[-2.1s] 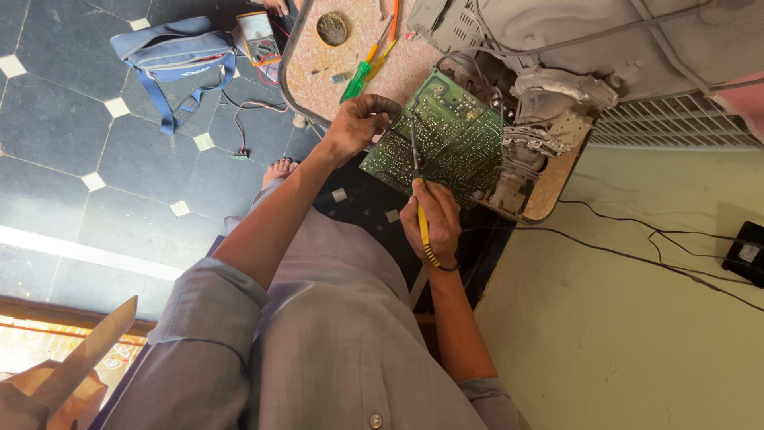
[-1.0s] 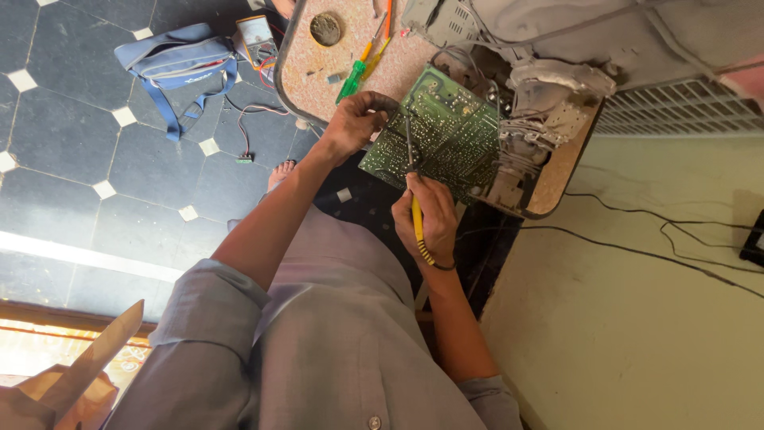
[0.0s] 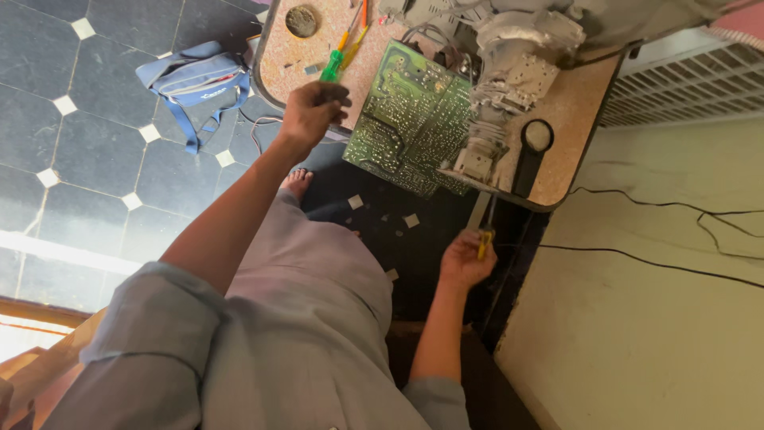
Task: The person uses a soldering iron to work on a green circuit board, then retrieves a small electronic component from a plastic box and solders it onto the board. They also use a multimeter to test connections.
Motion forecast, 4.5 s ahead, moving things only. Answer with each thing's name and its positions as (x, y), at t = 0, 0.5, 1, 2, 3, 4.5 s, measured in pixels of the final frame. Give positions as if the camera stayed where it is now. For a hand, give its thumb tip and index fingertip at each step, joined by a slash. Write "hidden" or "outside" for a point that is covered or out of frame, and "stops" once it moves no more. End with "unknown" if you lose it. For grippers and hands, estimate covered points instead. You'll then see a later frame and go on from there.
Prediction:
yellow-handled soldering iron: (487, 233) (387, 212) (360, 179) (370, 182) (370, 181) (358, 193)
small round flux tin: (302, 21) (302, 21) (302, 21) (302, 21) (302, 21) (319, 135)
left hand: (336, 104)/(344, 93) (348, 124)/(358, 111) (346, 119)/(355, 110) (343, 118)/(354, 110) (344, 120)/(355, 112) (325, 154)/(318, 118)
right hand: (491, 241)/(490, 231) (380, 204)/(384, 192) (354, 169)/(354, 157) (361, 178)/(358, 165) (364, 177)/(363, 165) (353, 193)/(356, 179)

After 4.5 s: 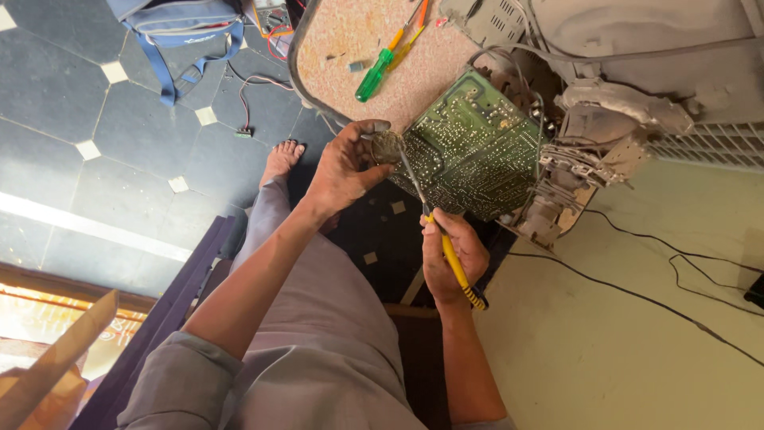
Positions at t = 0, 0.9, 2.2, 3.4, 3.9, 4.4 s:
small round flux tin: (384, 147) (365, 156) (348, 16) stops
left hand: (391, 171)/(387, 128) (373, 178)/(363, 141) (349, 42)/outside (412, 129)/(418, 123) stops
right hand: (430, 226)/(437, 213) (434, 212)/(442, 205) (426, 209)/(436, 201) stops

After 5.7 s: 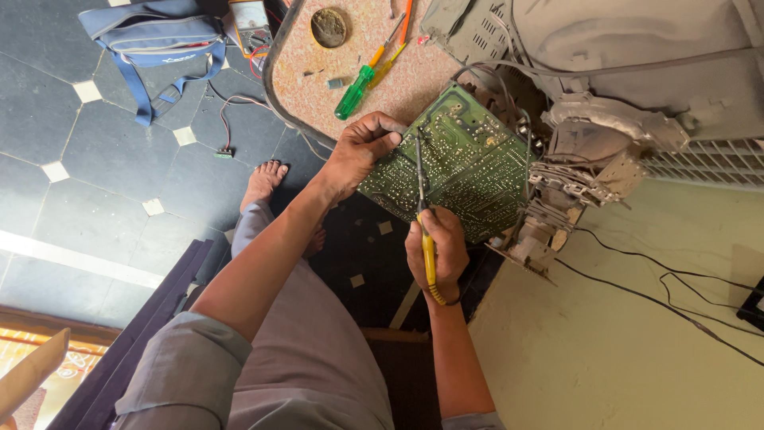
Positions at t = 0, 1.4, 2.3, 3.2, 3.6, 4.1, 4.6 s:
yellow-handled soldering iron: (425, 227) (507, 289) (455, 256) (430, 221) (433, 222) (428, 222) (427, 219)
left hand: (399, 137)/(403, 134) (432, 126)/(421, 123) (404, 143)/(407, 136) (402, 140)/(406, 134) (402, 140)/(406, 135) (398, 140)/(404, 137) (332, 46)/outside
right hand: (414, 222)/(427, 213) (509, 296)/(499, 297) (447, 250)/(460, 242) (418, 213)/(428, 202) (423, 216)/(435, 206) (414, 215)/(424, 206) (416, 211)/(426, 203)

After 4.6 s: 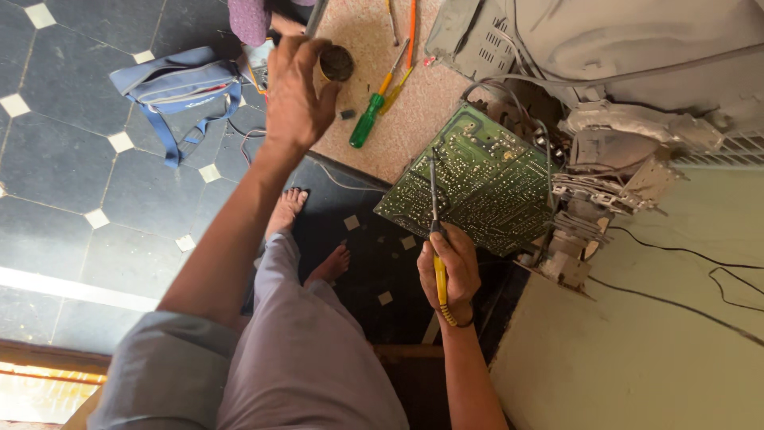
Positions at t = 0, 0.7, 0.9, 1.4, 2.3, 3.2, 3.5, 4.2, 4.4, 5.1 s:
yellow-handled soldering iron: (438, 248) (441, 249) (439, 249) (439, 252) (440, 251) (479, 276) (527, 293) (479, 309) (446, 304) (437, 281)
small round flux tin: (335, 63) (338, 94) (348, 138) (357, 163) (358, 165) (358, 176) (361, 192) (381, 208) (382, 209) (366, 199)
left hand: (334, 87)/(323, 44) (348, 109)/(328, 71) (358, 157)/(341, 120) (369, 181)/(351, 144) (368, 185)/(352, 148) (368, 198)/(356, 156) (375, 218)/(367, 177) (394, 236)/(388, 194) (390, 237)/(387, 195) (368, 222)/(362, 183)
right hand: (426, 240)/(435, 233) (430, 242)/(442, 234) (428, 242)/(439, 235) (428, 246)/(437, 237) (428, 243)/(439, 235) (491, 281)/(489, 271) (535, 303)/(523, 305) (491, 317)/(485, 303) (441, 299)/(447, 287) (432, 281)/(438, 268)

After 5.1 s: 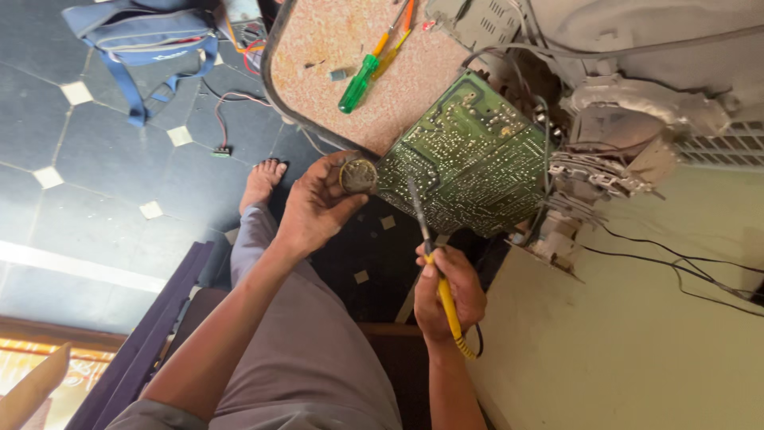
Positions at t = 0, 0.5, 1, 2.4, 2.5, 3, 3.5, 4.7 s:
yellow-handled soldering iron: (434, 265) (436, 227) stops
small round flux tin: (357, 176) (351, 176) (349, 177) (346, 175) (346, 175) (347, 175) (348, 176) (346, 138)
left hand: (361, 200)/(357, 158) (357, 200)/(350, 159) (354, 199)/(349, 160) (351, 198)/(345, 158) (351, 198)/(344, 159) (351, 198)/(344, 159) (352, 198)/(346, 159) (354, 168)/(338, 121)
right hand: (429, 264)/(437, 252) (423, 217)/(435, 210) (421, 213)/(431, 204) (420, 210)/(426, 203) (420, 209)/(426, 204) (421, 210)/(428, 203) (421, 210)/(429, 203) (425, 213)/(433, 207)

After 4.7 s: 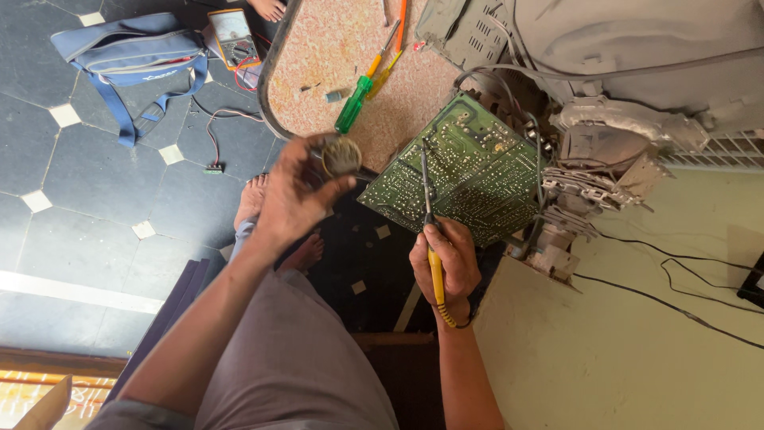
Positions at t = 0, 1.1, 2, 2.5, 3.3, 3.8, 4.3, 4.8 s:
yellow-handled soldering iron: (432, 241) (474, 318) (427, 249) stops
small round flux tin: (340, 158) (333, 52) stops
left hand: (349, 186)/(332, 141) (421, 146)/(419, 140) (407, 148)/(407, 143) stops
right hand: (421, 229)/(429, 224) (483, 323)/(480, 306) (414, 241)/(425, 234) (413, 239)/(422, 229) (407, 237)/(414, 228) (413, 235)/(420, 228) stops

